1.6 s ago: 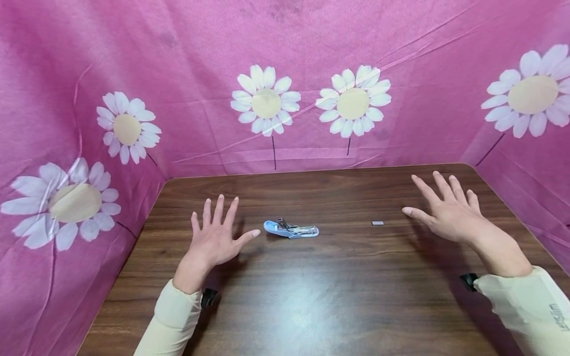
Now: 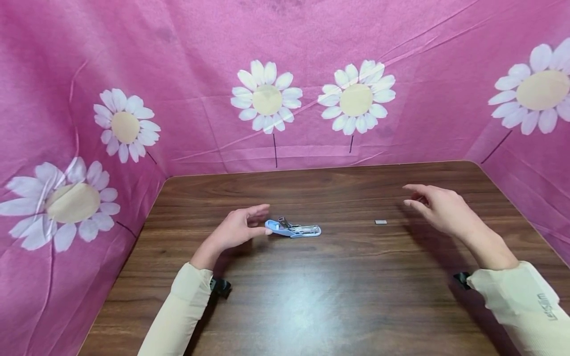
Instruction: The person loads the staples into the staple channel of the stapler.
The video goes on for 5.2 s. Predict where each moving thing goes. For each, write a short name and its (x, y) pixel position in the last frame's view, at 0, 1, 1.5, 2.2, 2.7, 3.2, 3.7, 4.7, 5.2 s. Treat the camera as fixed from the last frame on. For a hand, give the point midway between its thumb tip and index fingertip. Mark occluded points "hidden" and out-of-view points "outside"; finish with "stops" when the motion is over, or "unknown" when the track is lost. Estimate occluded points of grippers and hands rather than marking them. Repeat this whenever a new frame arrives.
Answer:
small silver strip of staples: (381, 222) (381, 222) (381, 222) (381, 222) (381, 222) (375, 222) (374, 221) (373, 213) (370, 200)
left hand: (276, 220) (280, 222) (282, 226) stops
right hand: (413, 195) (400, 210) (394, 214) (393, 218) (392, 221) (388, 223) (384, 222) (383, 215) (377, 202)

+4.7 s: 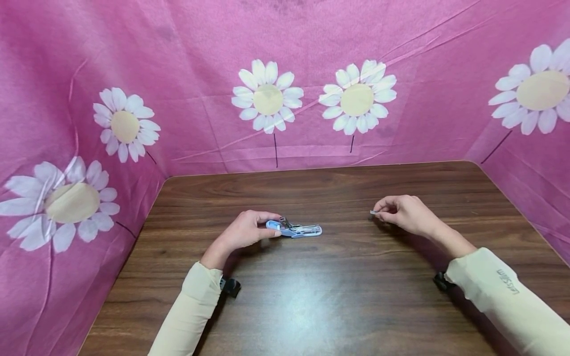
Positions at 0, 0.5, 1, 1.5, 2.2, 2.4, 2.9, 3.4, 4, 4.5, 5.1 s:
small silver strip of staples: (374, 213) (371, 200) (361, 201) (355, 202) (345, 204) (340, 206) (335, 208) (326, 217) (320, 223) (316, 226) hidden
right hand: (384, 215) (379, 202) (369, 203) (364, 203) (352, 206) (348, 208) (342, 210) (333, 218) (326, 225) stops

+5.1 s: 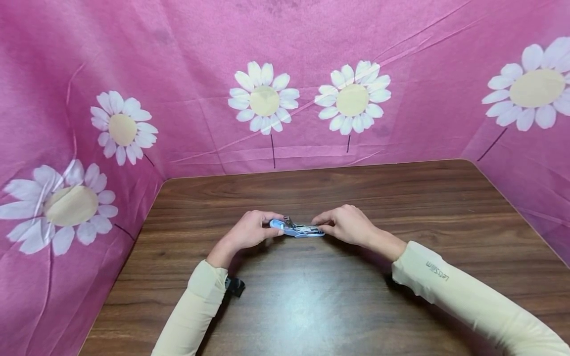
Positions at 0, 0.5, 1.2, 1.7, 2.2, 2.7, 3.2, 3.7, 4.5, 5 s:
left hand: (290, 227) (289, 227) (289, 227) (289, 227) (289, 227) (290, 227) (289, 229) (291, 224) (303, 224) (309, 229)

